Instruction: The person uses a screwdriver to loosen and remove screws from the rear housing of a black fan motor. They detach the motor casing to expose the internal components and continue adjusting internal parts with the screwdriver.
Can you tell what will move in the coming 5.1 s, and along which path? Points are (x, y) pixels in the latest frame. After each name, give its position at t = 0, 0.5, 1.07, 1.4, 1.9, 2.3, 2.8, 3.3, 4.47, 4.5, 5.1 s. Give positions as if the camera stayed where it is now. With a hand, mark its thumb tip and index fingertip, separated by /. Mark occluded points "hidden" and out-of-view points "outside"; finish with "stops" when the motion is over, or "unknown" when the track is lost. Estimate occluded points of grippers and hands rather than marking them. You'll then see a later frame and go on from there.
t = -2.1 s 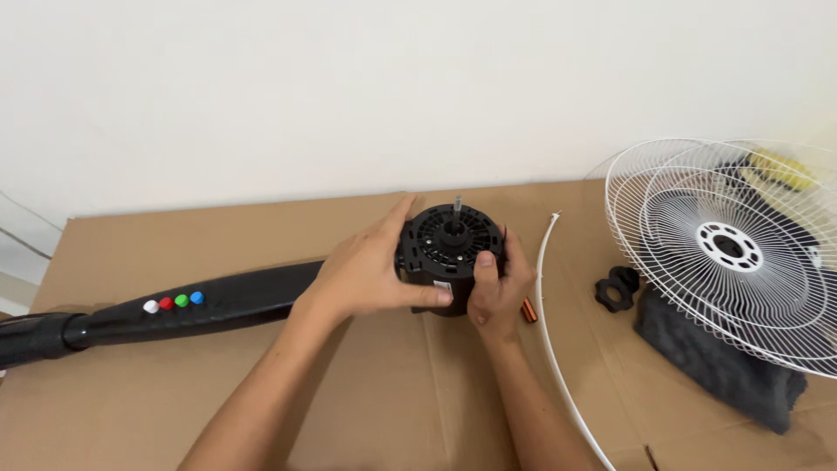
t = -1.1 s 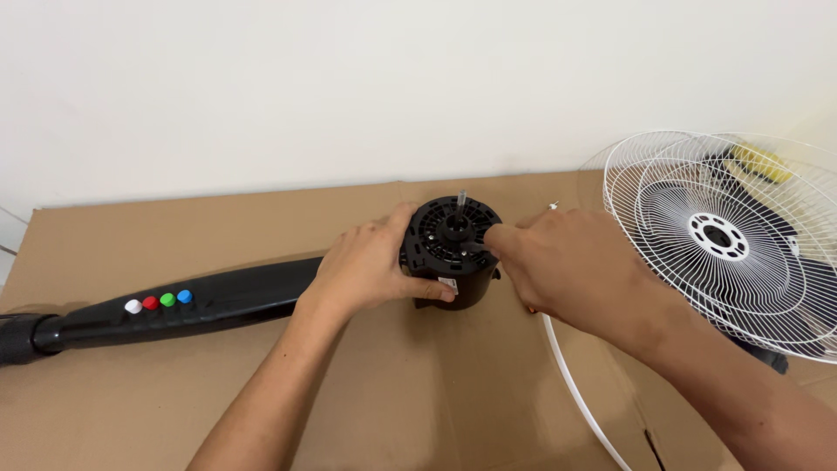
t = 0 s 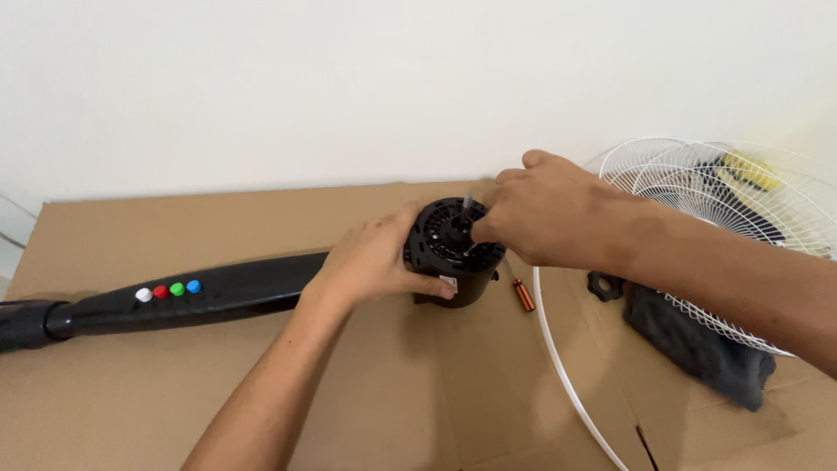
thin flat metal tool: (473, 246) (474, 242) (475, 239) (506, 221) (541, 180) (511, 205) (501, 203) (501, 209) (482, 242) stops
right hand: (519, 236)/(489, 243) (502, 241)/(491, 240) (514, 224)/(495, 227) (528, 245)/(524, 246) (527, 201)/(521, 224) (501, 209)/(494, 222) (486, 218)/(486, 224) (496, 194)/(503, 165) (526, 155)/(519, 183) (524, 156)/(519, 183) (538, 168)/(522, 183)

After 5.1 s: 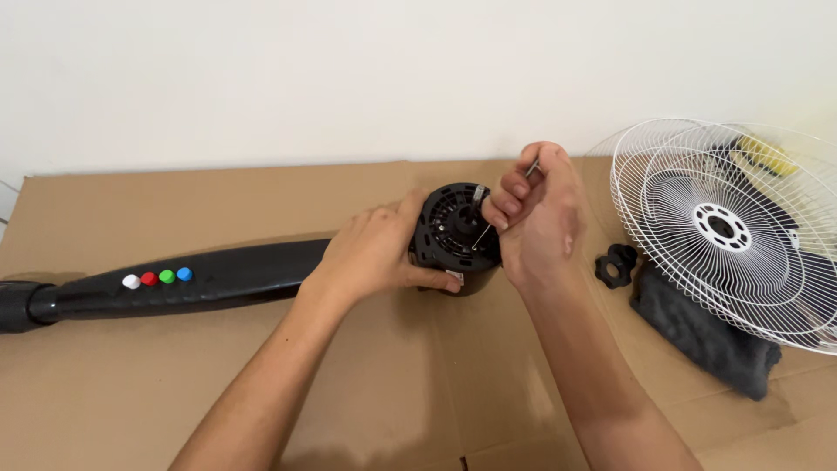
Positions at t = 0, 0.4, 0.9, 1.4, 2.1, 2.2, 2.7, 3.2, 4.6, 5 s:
thin flat metal tool: (488, 229) (488, 236) (488, 242) (481, 247) (486, 245) (488, 247) (489, 242) (551, 296) (461, 220) (460, 223)
left hand: (458, 296)/(432, 197) (460, 299)/(433, 200) (457, 297)/(427, 204) (457, 297)/(432, 201) (456, 298)/(434, 207) (457, 298)/(436, 204) (461, 300)/(436, 193) (442, 266)/(419, 191) (413, 225)/(411, 153) (404, 217)/(410, 152)
right hand: (551, 150)/(532, 167) (542, 150)/(526, 177) (574, 181)/(550, 199) (555, 163)/(531, 194) (570, 168)/(543, 195) (577, 173)/(549, 200) (570, 157)/(546, 187) (576, 252)/(560, 253) (463, 232)/(454, 238) (455, 237)/(447, 242)

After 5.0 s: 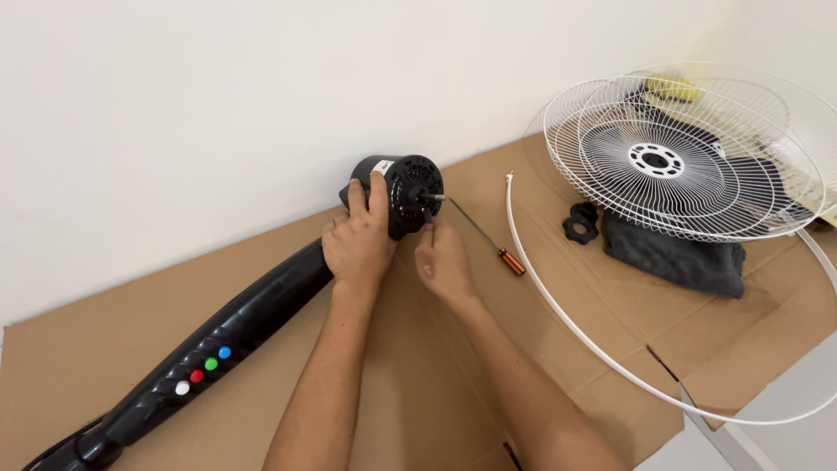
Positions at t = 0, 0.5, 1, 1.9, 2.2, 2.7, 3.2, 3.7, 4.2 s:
left hand: (383, 227)/(371, 173) (399, 230)/(377, 172) (403, 230)/(376, 169) (389, 234)/(378, 171) (393, 232)/(380, 168) (400, 231)/(377, 169) (400, 231)/(377, 170) (397, 235)/(377, 170) (404, 230)/(372, 168)
right hand: (428, 230)/(424, 236) (428, 231)/(438, 247) (446, 221)/(455, 211) (425, 223)/(423, 233) (426, 226)/(429, 247) (438, 226)/(443, 211) (428, 221)/(428, 232) (442, 222)/(433, 206) (441, 223)/(436, 235)

